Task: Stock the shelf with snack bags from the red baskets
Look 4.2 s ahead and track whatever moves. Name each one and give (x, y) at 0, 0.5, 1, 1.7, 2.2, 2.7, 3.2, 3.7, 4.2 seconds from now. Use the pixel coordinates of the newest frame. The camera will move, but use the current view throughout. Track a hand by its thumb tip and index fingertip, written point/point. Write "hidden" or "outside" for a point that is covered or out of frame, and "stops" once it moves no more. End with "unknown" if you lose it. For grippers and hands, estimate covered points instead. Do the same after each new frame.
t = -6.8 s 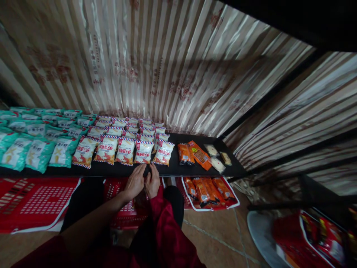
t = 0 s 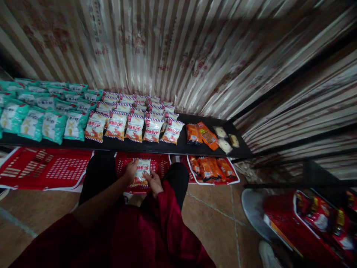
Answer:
white and red snack bag with striped edges: (142, 173) (143, 171) (148, 169) (158, 160) (166, 151) (174, 141) (176, 137) (175, 137) (175, 134)
right hand: (144, 172)/(144, 170) (143, 178)/(146, 167) (148, 178)/(151, 167) (159, 170)/(162, 159) (170, 157)/(169, 150) (179, 144)/(180, 140) (179, 141)/(180, 137) (179, 139)/(180, 136) (179, 135)/(179, 133)

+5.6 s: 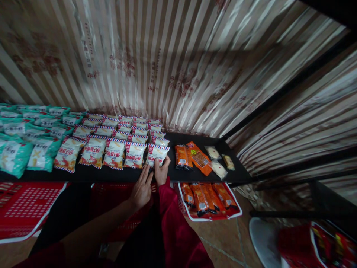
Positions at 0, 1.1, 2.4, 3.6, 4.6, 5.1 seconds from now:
left hand: (148, 185)/(155, 172) (144, 186)/(153, 174) (132, 188)/(139, 174) (117, 178)/(119, 163) (116, 176)/(117, 163) (102, 173)/(104, 159)
right hand: (158, 160)/(163, 156) (163, 158)/(167, 152) (153, 170)/(161, 161) (125, 174)/(126, 163) (116, 175)/(117, 162) (107, 173)/(107, 160)

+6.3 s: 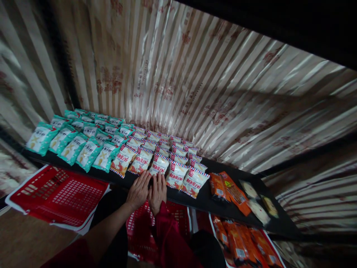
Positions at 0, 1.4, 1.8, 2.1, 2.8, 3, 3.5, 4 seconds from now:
left hand: (147, 186)/(150, 176) (102, 168)/(105, 157) (93, 166)/(97, 153) (90, 166)/(95, 153) (73, 162)/(82, 150) (71, 163)/(81, 152) (57, 169)/(69, 158) (43, 167)/(55, 155)
right hand: (154, 187)/(154, 175) (123, 182)/(124, 170) (96, 171)/(101, 161) (93, 169)/(100, 159) (74, 167)/(83, 156) (69, 170)/(78, 159) (54, 174)/(60, 158) unknown

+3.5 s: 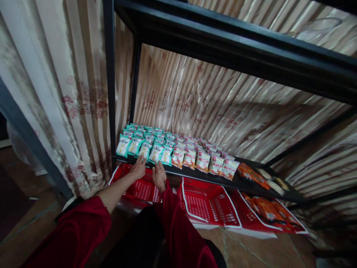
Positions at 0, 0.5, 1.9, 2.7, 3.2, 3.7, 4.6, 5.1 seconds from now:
left hand: (143, 167)/(146, 159) (135, 166)/(137, 158) (134, 159)/(132, 150) (134, 161)/(133, 152) (134, 161)/(133, 151) (134, 155)/(132, 145) (146, 147)/(144, 140) (149, 148)/(149, 142)

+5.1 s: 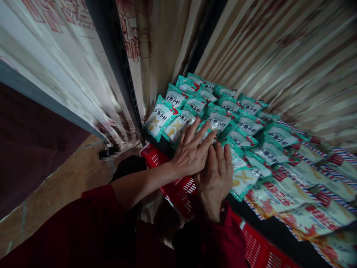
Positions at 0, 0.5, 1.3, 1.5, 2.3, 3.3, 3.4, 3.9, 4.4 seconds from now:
left hand: (207, 149)/(214, 134) (203, 147)/(207, 129) (206, 145)/(208, 127) (207, 141)/(209, 123) (209, 140)/(211, 121) (174, 123)/(167, 105) (169, 126)/(163, 108) (168, 130)/(159, 112) (185, 145)/(192, 130)
right hand: (201, 163)/(210, 146) (212, 167)/(223, 151) (213, 169)/(221, 153) (215, 170)/(223, 154) (221, 173)/(225, 157) (194, 141)/(196, 128) (192, 138)/(193, 124) (191, 137)/(191, 125) (194, 153)/(193, 140)

